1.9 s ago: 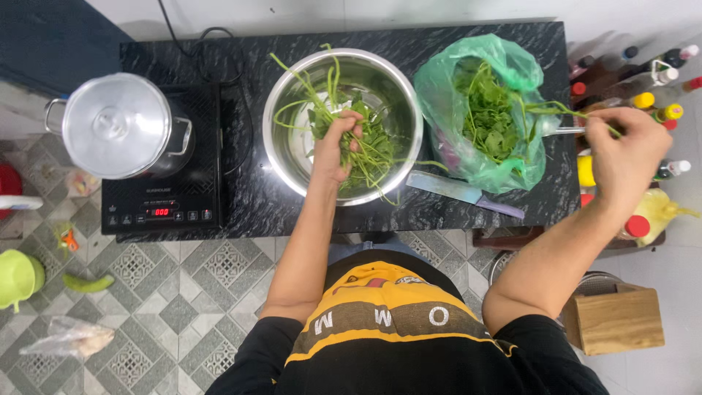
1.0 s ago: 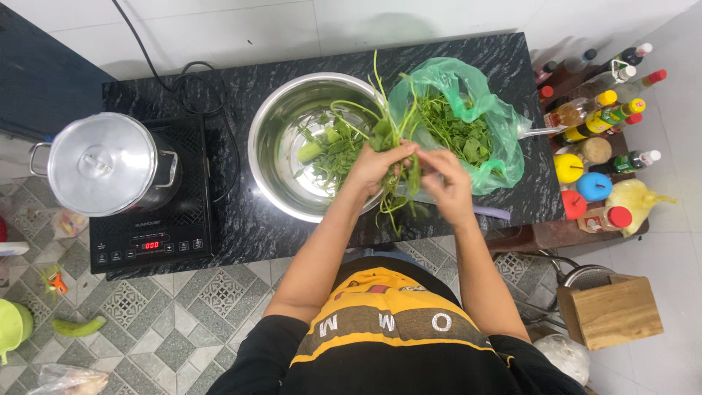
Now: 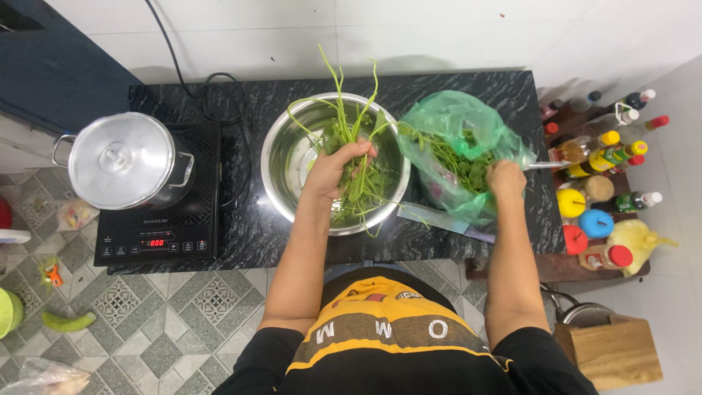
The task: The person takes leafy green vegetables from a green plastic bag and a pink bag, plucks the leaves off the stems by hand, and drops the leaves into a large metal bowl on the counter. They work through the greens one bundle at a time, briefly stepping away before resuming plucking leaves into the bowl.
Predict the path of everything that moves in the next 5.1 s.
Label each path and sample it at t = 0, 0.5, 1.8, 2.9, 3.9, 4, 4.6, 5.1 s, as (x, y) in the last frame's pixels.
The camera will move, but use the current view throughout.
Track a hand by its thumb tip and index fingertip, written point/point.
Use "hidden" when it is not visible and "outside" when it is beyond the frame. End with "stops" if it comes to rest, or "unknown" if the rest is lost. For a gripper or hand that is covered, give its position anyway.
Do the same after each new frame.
bunch of green stems: (351, 148) (337, 147) (267, 157) (252, 155) (298, 156) (299, 156) (303, 149) (315, 142)
leafy green sprig: hidden hidden (329, 125) (319, 105) (318, 120) (318, 122) (314, 132) hidden
left hand: (363, 146)/(368, 149) (353, 148)/(358, 152) (284, 154)/(287, 151) (266, 149)/(271, 152) (309, 153)/(319, 157) (311, 151)/(321, 156) (320, 142)/(322, 142) (332, 142)/(334, 140)
right hand: (485, 164)/(492, 164) (404, 133)/(411, 113) (371, 119)/(367, 117) (375, 101)/(376, 106) (319, 140)/(311, 130) (321, 138)/(317, 132) (336, 152)/(339, 150) (355, 150)/(352, 150)

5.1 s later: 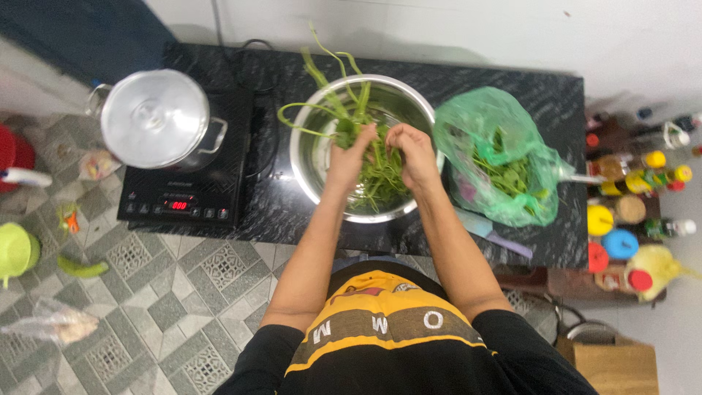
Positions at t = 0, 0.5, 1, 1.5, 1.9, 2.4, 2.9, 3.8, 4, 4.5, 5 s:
bunch of green stems: (353, 126) (364, 129) (399, 142) (415, 141) (427, 143) (429, 147) (367, 140) (331, 148) (331, 147) (324, 146) (326, 141)
leafy green sprig: hidden hidden hidden (494, 163) (564, 149) (506, 105) (407, 101) (375, 102) (373, 103) (374, 95) (368, 101)
left hand: (371, 129)/(372, 127) (386, 130)/(383, 130) (423, 152)/(412, 147) (439, 155)/(430, 150) (450, 156)/(444, 153) (457, 167)/(456, 164) (394, 156)/(390, 154) (361, 162)/(360, 160) (356, 165)/(356, 159) (348, 156)/(349, 153) (347, 151)/(350, 148)
right hand: (392, 140)/(389, 139) (446, 150)/(443, 146) (485, 170)/(484, 164) (506, 173)/(508, 166) (572, 169)/(572, 165) (510, 104)/(510, 106) (427, 111)/(436, 95) (389, 127)/(387, 123) (371, 128)/(364, 115) (375, 121)/(371, 123) (361, 184)/(359, 175)

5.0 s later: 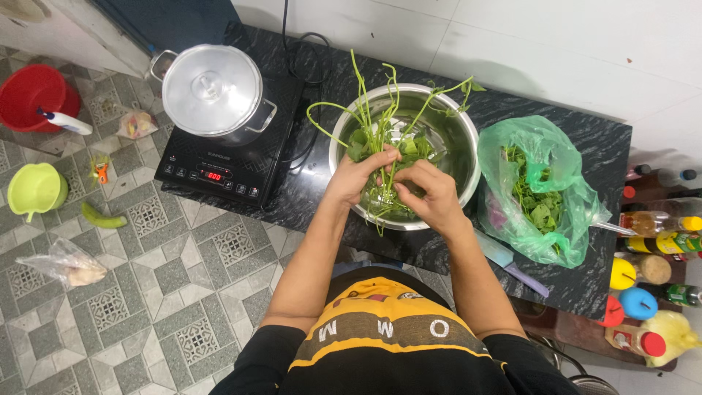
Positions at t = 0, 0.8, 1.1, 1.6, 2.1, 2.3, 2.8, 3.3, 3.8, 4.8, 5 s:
bunch of green stems: (372, 140) (361, 138) (356, 145) (340, 128) (375, 122) (374, 123) (374, 125) (373, 114) (401, 128) (398, 124) (376, 119)
leafy green sprig: (422, 110) (411, 102) (417, 110) (405, 102) (404, 129) (409, 128) hidden hidden hidden hidden hidden
left hand: (391, 154)/(393, 152) (381, 155)/(382, 151) (377, 162)/(378, 159) (365, 137)/(371, 135) (405, 134)/(403, 125) (404, 139)/(400, 128) (401, 139)/(398, 137) (403, 125)/(400, 121) (426, 149)/(423, 142) (419, 136)/(419, 132) (400, 124)/(397, 122)
right hand: (399, 188)/(399, 180) (421, 154)/(420, 158) (443, 109)/(440, 87) (425, 120)/(425, 120) (410, 136)/(407, 137) (415, 130)/(414, 131) (450, 104)/(444, 115) (413, 151)/(427, 158) (424, 152)/(430, 153) (429, 168)/(431, 159) (449, 155)/(448, 154)

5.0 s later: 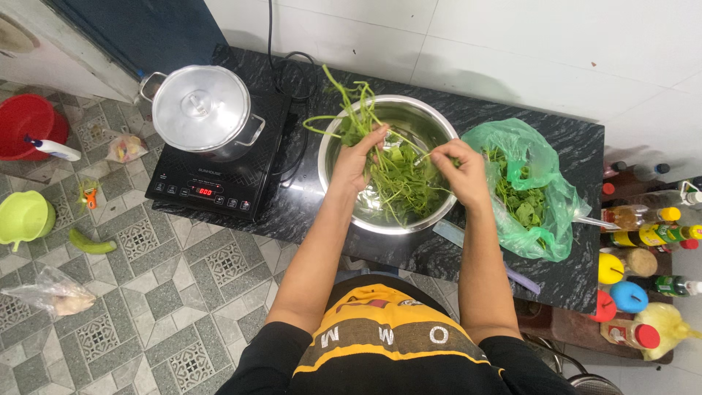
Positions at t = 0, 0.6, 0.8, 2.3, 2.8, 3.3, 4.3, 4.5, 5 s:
bunch of green stems: (361, 126) (391, 142) (393, 142) (387, 134) (374, 127) (374, 126) (371, 122) (373, 123) (380, 128)
left hand: (384, 130)/(381, 128) (418, 158)/(415, 152) (419, 156)/(419, 149) (409, 143)/(408, 144) (396, 131)/(396, 133) (395, 130)/(395, 132) (389, 123)/(388, 124) (396, 128)/(394, 129) (399, 132)/(398, 133)
right hand: (432, 156)/(431, 156) (429, 157)/(429, 161) (427, 166)/(427, 163) (419, 156)/(421, 156) (438, 162)/(436, 165) (462, 131)/(458, 138) (424, 163)/(419, 165) (442, 153)/(436, 153) (442, 145)/(441, 144)

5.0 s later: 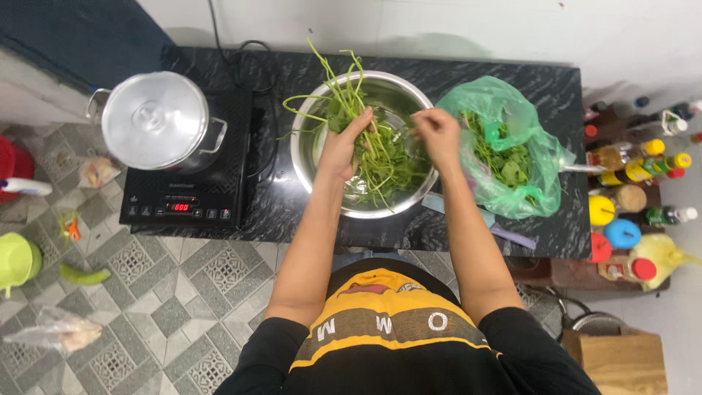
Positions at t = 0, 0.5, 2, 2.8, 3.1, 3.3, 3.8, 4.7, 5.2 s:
bunch of green stems: (347, 112) (369, 118) (397, 118) (345, 135) (333, 135) (337, 134) (339, 132) (322, 129) (350, 121)
leafy green sprig: hidden hidden (544, 155) (400, 87) (369, 115) (360, 117) (371, 125) (378, 126) (376, 121)
left hand: (368, 113)/(367, 113) (385, 121)/(387, 120) (415, 130)/(413, 121) (372, 142)/(369, 137) (362, 142)/(356, 138) (367, 144)/(361, 140) (367, 144)/(361, 139) (357, 142)/(346, 130) (372, 131)/(369, 127)
right hand: (416, 117)/(415, 116) (408, 166)/(401, 148) (553, 163)/(547, 156) (393, 97)/(399, 93) (384, 111)/(389, 101) (371, 132)/(366, 119) (377, 140)/(379, 136) (390, 126)/(384, 126) (379, 138)/(376, 143)

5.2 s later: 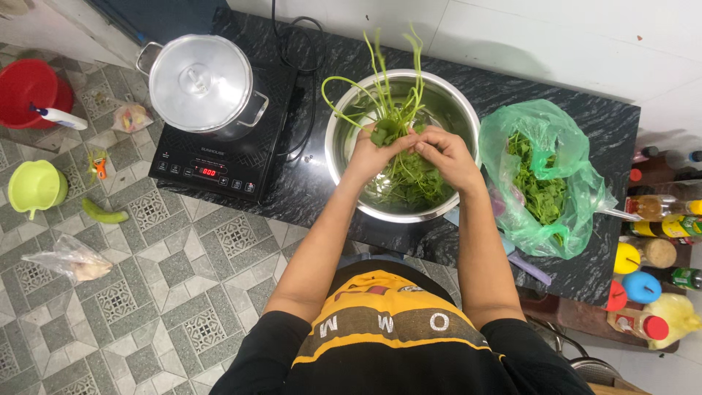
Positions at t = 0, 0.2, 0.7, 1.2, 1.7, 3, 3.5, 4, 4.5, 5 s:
bunch of green stems: (392, 124) (390, 124) (373, 117) (373, 122) (401, 126) (422, 146) (392, 142) (377, 137) stops
leafy green sprig: (418, 129) (419, 131) (453, 139) hidden hidden hidden hidden hidden hidden hidden
leafy green sprig: hidden hidden hidden hidden (522, 178) (507, 157) (442, 130) (413, 117) (415, 121) (419, 119)
left hand: (412, 139)/(410, 134) (411, 139)/(408, 133) (400, 132)/(395, 128) (395, 136)/(393, 131) (423, 134)/(421, 129) (447, 165)/(442, 157) (414, 156)/(413, 151) (401, 149)/(398, 140) stops
right hand: (417, 147)/(413, 151) (418, 145)/(413, 147) (459, 121)/(455, 123) (425, 137)/(421, 130) (531, 191)/(531, 189) (487, 184)/(489, 171) (426, 152)/(435, 150) (424, 141)/(432, 129) (411, 148)/(415, 140) (413, 151)/(415, 146)

